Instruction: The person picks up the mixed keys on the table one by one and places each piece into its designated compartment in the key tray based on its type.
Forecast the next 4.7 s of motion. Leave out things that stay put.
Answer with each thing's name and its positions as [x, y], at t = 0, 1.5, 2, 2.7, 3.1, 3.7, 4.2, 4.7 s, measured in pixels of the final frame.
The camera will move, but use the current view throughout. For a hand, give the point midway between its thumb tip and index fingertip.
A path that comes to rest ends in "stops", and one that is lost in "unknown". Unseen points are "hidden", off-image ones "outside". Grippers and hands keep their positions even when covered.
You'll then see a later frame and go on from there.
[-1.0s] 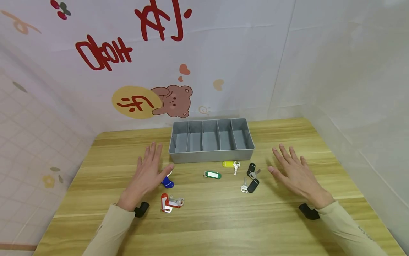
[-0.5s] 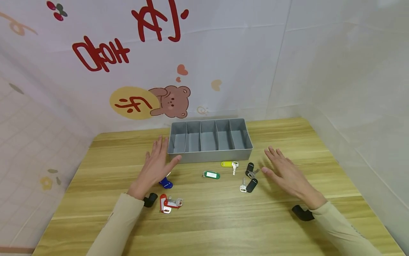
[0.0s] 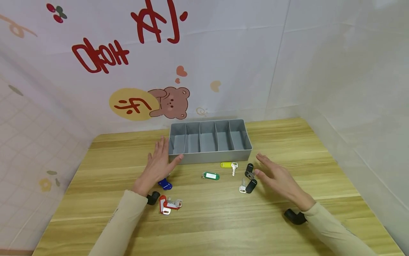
key with black tag: [250, 171] [248, 170] [248, 170] [255, 175] [258, 159] [246, 141] [243, 142] [240, 147]
right hand: [258, 164] [247, 176] [249, 176] [258, 166] [261, 151] [252, 135] [246, 135] [242, 137]

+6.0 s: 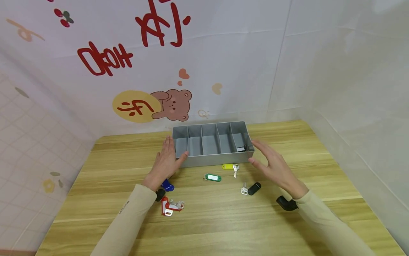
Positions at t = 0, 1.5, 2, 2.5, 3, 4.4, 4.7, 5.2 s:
key with black tag: [251, 189] [251, 189] [250, 189] [250, 189] [250, 190] [250, 186] [252, 185] [255, 180]
right hand: [252, 151] [246, 191] [247, 193] [247, 194] [247, 195] [250, 189] [253, 185] [257, 179]

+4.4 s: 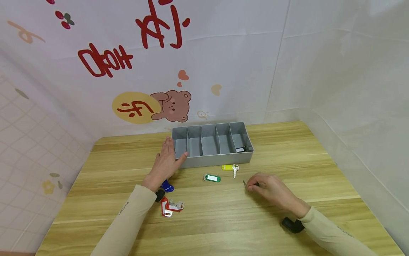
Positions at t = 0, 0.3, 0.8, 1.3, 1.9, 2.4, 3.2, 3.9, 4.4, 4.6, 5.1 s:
key with black tag: [249, 186] [252, 185] [255, 180] [254, 172] [254, 163] [251, 155] [246, 147] [243, 144] stops
right hand: [249, 189] [253, 185] [256, 179] [258, 170] [258, 160] [254, 150] [247, 139] [243, 137] [242, 138] [242, 138] [244, 135]

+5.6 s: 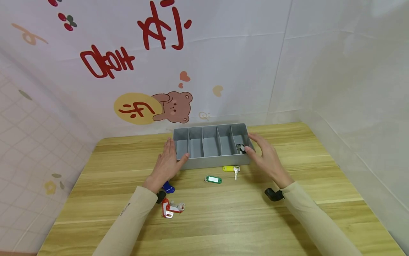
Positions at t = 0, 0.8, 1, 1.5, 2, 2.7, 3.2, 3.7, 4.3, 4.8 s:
right hand: [248, 142] [244, 160] [242, 164] [237, 171] [234, 173] [236, 173] [237, 175] [237, 176] [238, 175] [240, 173]

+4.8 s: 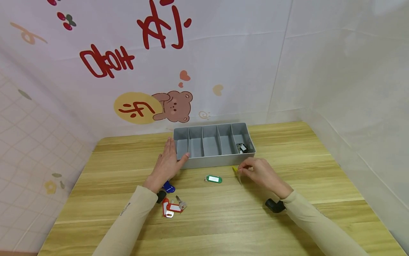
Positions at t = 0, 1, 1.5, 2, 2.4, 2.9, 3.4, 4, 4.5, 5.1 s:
key with yellow tag: [238, 173] [239, 160] [237, 152] [234, 147] [233, 144] [230, 145] [229, 147] [228, 152] stops
right hand: [240, 172] [241, 158] [238, 147] [235, 140] [233, 137] [230, 139] [229, 142] [230, 140] [243, 137] [247, 142]

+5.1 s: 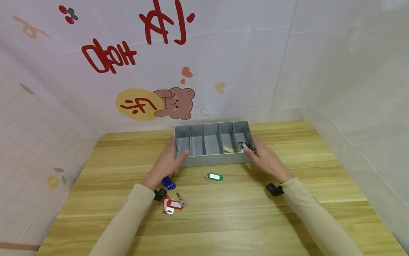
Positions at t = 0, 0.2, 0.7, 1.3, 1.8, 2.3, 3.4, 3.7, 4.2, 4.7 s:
key with blue tag: [166, 181] [166, 181] [166, 181] [166, 181] [166, 181] [164, 177] [163, 176] [163, 175] [166, 174] [176, 172]
left hand: [180, 143] [176, 142] [167, 150] [166, 173] [163, 178] [164, 177] [162, 175] [163, 173] [166, 171] [176, 168]

